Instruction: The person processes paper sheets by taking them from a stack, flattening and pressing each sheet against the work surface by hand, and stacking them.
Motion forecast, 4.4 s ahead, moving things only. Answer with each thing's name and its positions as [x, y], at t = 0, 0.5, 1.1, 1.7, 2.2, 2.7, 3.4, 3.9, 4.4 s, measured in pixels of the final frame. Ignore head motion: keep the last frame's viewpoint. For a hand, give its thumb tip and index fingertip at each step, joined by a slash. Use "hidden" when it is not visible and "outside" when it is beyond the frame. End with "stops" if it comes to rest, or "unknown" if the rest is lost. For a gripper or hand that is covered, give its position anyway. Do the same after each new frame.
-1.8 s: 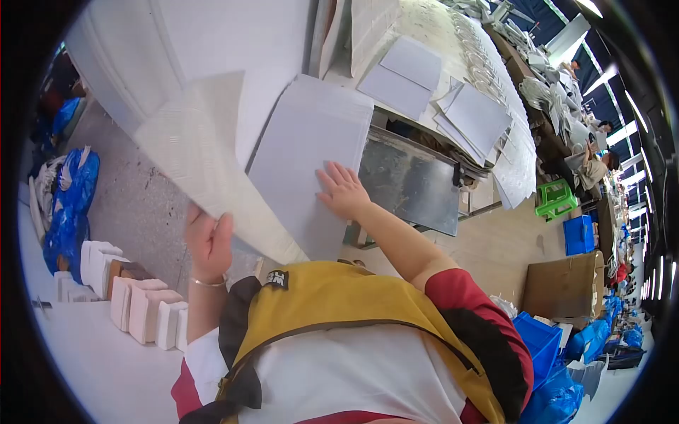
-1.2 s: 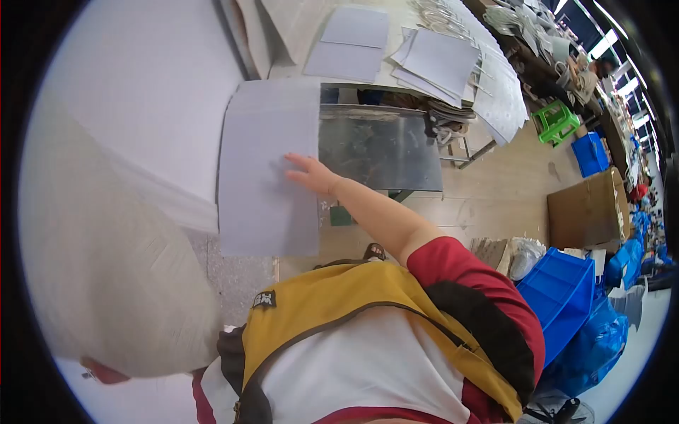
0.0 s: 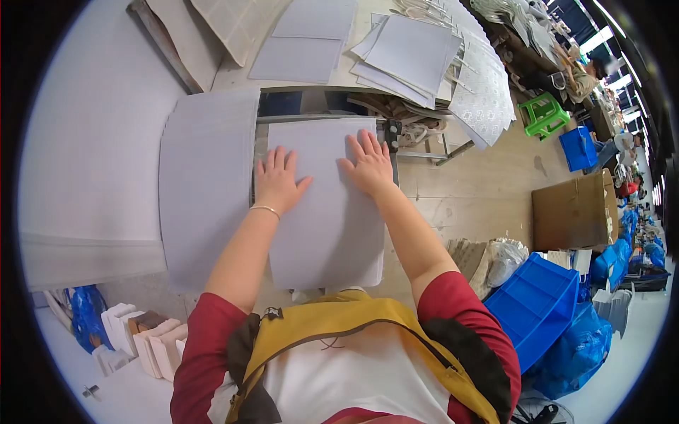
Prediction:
right hand: [342, 162]/[352, 137] [335, 157]/[353, 133] [336, 158]/[353, 135] [335, 156]/[353, 133] [337, 155]/[353, 131] [336, 156]/[353, 132] [336, 152]/[353, 129] [332, 172]/[349, 145] [328, 165]/[343, 137]

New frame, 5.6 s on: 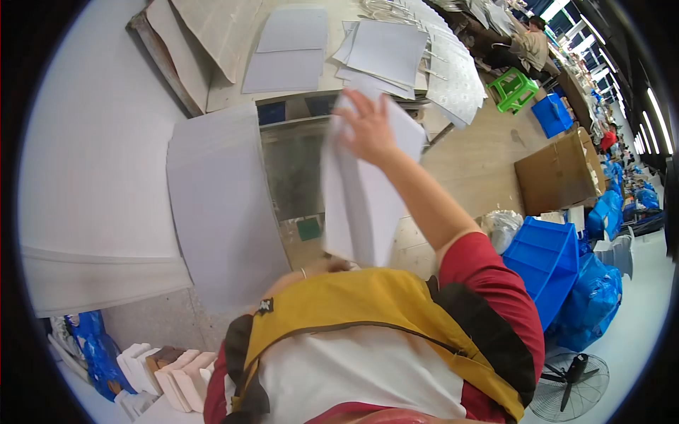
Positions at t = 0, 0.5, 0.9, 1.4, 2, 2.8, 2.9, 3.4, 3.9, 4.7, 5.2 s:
white paper sheet: [366, 180] [324, 198] [332, 187] [322, 181] [324, 190] [325, 193] [326, 194] [329, 196] [336, 196] [336, 186] [339, 191]
left hand: [346, 274]/[347, 271] [302, 179]/[293, 160] [304, 161]/[288, 139] [298, 157]/[283, 138] unknown
right hand: [340, 132]/[338, 112] [305, 168]/[310, 146] [320, 160]/[326, 135] [329, 155]/[340, 132] [331, 153]/[343, 129] [331, 152]/[343, 129] [331, 152]/[343, 130] [330, 152]/[341, 130] [334, 163]/[344, 138] [331, 157]/[342, 132] [342, 149]/[359, 126]

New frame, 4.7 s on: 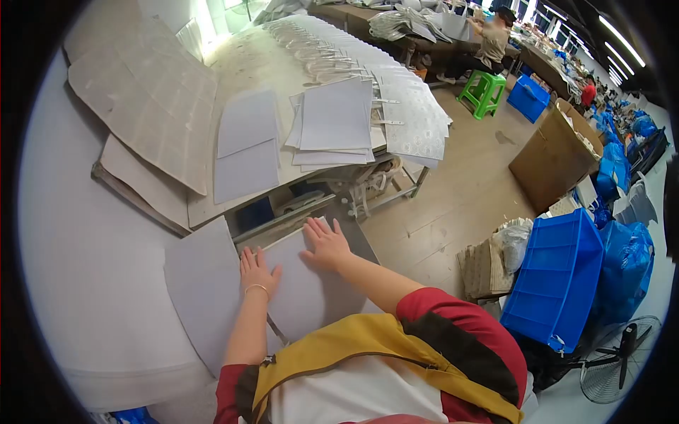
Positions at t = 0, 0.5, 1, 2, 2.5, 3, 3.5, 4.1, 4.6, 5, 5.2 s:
white paper sheet: [310, 284] [314, 283] [319, 288] [321, 150] [330, 121] stops
white paper sheet: [206, 297] [206, 297] [206, 297] [206, 297] [206, 297] [206, 297] [229, 327] [183, 349] [145, 398] [237, 289] [292, 273]
left hand: [279, 267]/[255, 247] [279, 264]/[253, 248] [277, 263]/[256, 260] [199, 255]/[182, 244] [231, 299]/[209, 296] [255, 302]/[231, 291] [244, 300]/[242, 304] [170, 361]/[172, 355] [164, 393]/[159, 389] [243, 258]/[245, 262] [323, 280]/[306, 258]
right hand: [303, 254]/[307, 225] [310, 243]/[322, 214] [321, 249]/[327, 224] [361, 160]/[359, 158] [328, 151]/[336, 134] [272, 292]/[259, 281] [264, 316]/[252, 297] [241, 319]/[230, 294] [240, 322]/[230, 296] [299, 294]/[298, 277] [376, 254]/[380, 239]

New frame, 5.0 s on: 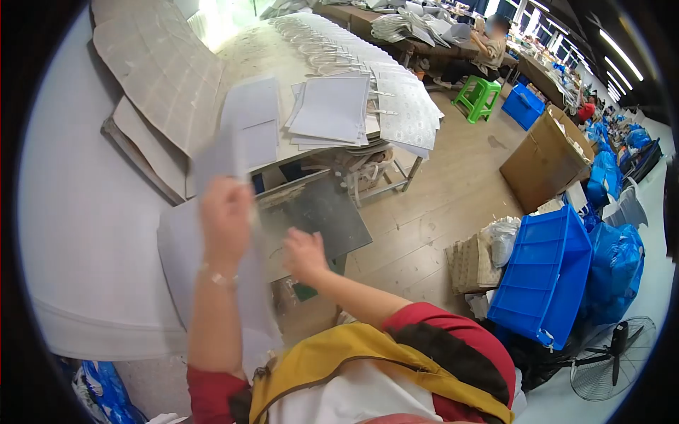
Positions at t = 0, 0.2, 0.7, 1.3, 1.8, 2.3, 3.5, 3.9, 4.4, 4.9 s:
white paper sheet: [231, 228] [283, 237] [307, 266] [303, 262] [308, 259] [308, 258] [291, 258] [294, 255] [303, 261] [303, 255]
left hand: [243, 189]/[244, 195] [313, 245]/[298, 223] [293, 238]/[276, 219] [280, 231]/[261, 213] [283, 228]/[264, 210] [282, 227]/[263, 209] [262, 229]/[250, 211] [261, 229]/[248, 209] [265, 231]/[252, 215] [264, 230]/[251, 214]
right hand: [288, 260]/[288, 243] [365, 226]/[369, 211] [306, 230]/[304, 208] [293, 221]/[296, 198] [298, 218]/[304, 193] unknown

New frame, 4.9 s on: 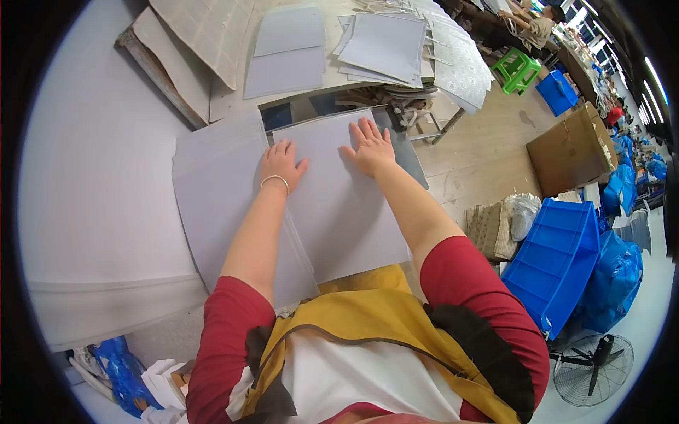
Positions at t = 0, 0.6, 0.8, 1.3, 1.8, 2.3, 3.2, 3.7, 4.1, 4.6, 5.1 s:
white paper sheet: [339, 194] [348, 196] [347, 191] [342, 191] [347, 194] [371, 193] [365, 200] [352, 199] [348, 190] stops
left hand: [305, 161]/[291, 142] [308, 164]/[292, 137] [321, 157]/[299, 133] [321, 162]/[294, 134] [318, 161]/[285, 140] [301, 163]/[309, 164] [319, 221]/[324, 212] [324, 164]/[304, 147] [318, 155]/[294, 135] stops
right hand: [343, 148]/[355, 123] [349, 160]/[359, 134] [349, 161]/[359, 134] [330, 150]/[335, 125] [391, 184]/[415, 159] [442, 180]/[440, 187] [311, 224]/[299, 200] [352, 150]/[361, 127] [344, 143]/[353, 120] [345, 143]/[353, 119] [347, 142]/[359, 121]

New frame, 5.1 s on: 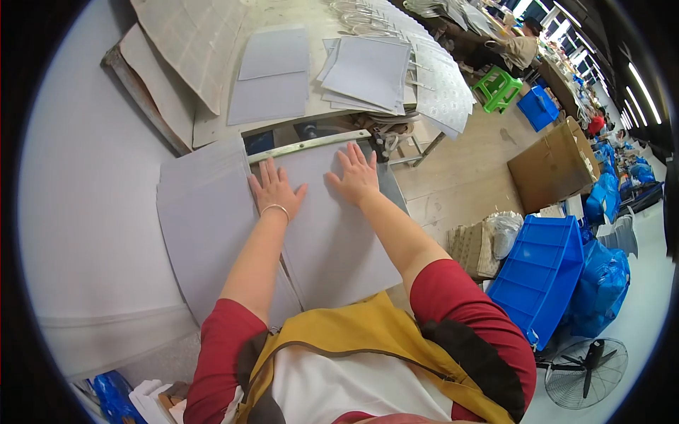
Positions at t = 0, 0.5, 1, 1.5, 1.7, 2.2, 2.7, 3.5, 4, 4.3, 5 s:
white paper sheet: [331, 228] [329, 230] [334, 235] [330, 235] [331, 232] [346, 208] [388, 71] [370, 80] stops
white paper sheet: [207, 233] [207, 233] [207, 233] [207, 233] [207, 233] [207, 233] [207, 233] [207, 233] [220, 246] [223, 258] [178, 228]
left hand: [302, 186]/[277, 167] [304, 186]/[280, 168] [307, 201]/[281, 177] [308, 199]/[277, 174] unknown
right hand: [330, 174]/[342, 152] [329, 174]/[341, 151] [331, 190]/[343, 165] [326, 190]/[334, 161] [345, 182]/[357, 156] [395, 259]/[388, 260] [421, 101]/[421, 98] [370, 125]/[373, 109] [281, 245]/[269, 232] [254, 245]/[240, 223] [262, 246]/[257, 220]

